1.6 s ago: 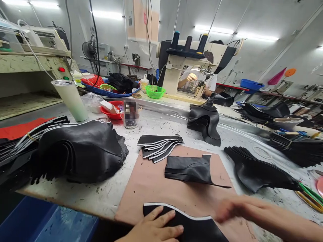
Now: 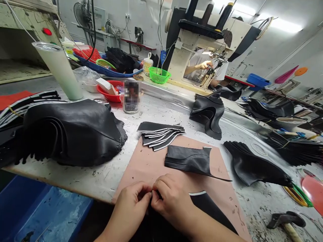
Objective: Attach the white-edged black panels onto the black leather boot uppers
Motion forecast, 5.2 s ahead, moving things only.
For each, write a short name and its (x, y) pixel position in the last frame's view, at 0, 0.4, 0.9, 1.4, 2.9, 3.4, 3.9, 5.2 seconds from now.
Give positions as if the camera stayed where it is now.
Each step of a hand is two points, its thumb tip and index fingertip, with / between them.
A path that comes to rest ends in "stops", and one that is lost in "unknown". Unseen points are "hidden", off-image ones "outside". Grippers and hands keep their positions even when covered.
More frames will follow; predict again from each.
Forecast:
small white-edged black panel: (188, 159) (188, 159) (188, 159) (186, 155) (175, 166) (176, 167) (175, 167) (168, 165)
large black leather boot upper: (184, 220) (178, 217) (183, 213) (182, 215) (181, 219) (183, 223) (187, 229) (191, 227)
left hand: (151, 192)/(153, 198) (146, 189)/(149, 189) (146, 194)/(157, 191) (148, 205)/(156, 195) (155, 213)/(160, 195) (167, 199)/(171, 179) (175, 204)/(178, 181) (195, 217)/(195, 187)
right hand: (159, 188)/(153, 194) (185, 198)/(181, 205) (209, 216)/(206, 216) (191, 163)/(191, 170) (185, 180)/(187, 191) (183, 180)/(182, 176) (190, 186)/(190, 175) (198, 177)/(210, 182)

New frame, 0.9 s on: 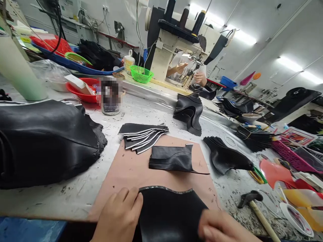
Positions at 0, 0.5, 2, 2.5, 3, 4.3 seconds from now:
small white-edged black panel: (172, 157) (170, 157) (161, 168) (161, 170) (160, 170) (154, 169)
large black leather boot upper: (171, 215) (169, 218) (169, 222) (171, 226) (175, 231) (178, 227)
left hand: (129, 205)/(141, 199) (131, 218)/(141, 204) (139, 225)/(144, 204) (152, 207)/(156, 184) (161, 209)/(163, 185) (181, 218)/(180, 188)
right hand: (191, 217)/(190, 216) (175, 165)/(175, 172) (170, 183)/(172, 194) (168, 183)/(167, 178) (174, 188)/(174, 177) (182, 177)/(193, 180)

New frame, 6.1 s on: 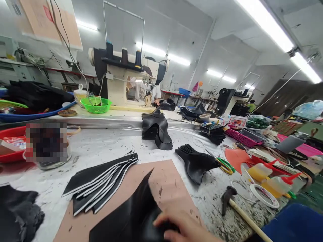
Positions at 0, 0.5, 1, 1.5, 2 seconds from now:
small white-edged black panel: (124, 216) (155, 102) (151, 121) stops
large black leather boot upper: (151, 232) (162, 133) (161, 136) stops
small white-edged black panel: hidden hidden (96, 175) (89, 193) (145, 225)
right hand: (166, 234)/(154, 224) (169, 113)/(165, 109) (104, 176)/(98, 178) (93, 198)/(90, 179) outside

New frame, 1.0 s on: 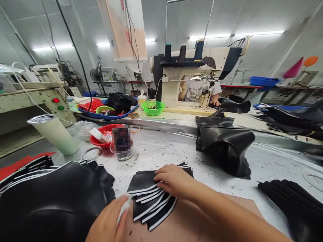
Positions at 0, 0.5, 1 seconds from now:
small white-edged black panel: (154, 179) (149, 201) outside
right hand: (160, 184)/(155, 183) (152, 208)/(149, 183) outside

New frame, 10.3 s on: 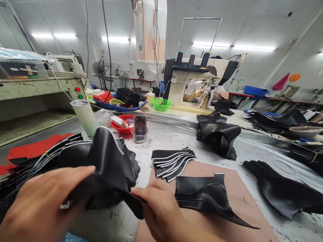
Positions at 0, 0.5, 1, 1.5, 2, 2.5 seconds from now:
large black leather boot upper: (107, 171) (154, 220) outside outside outside outside

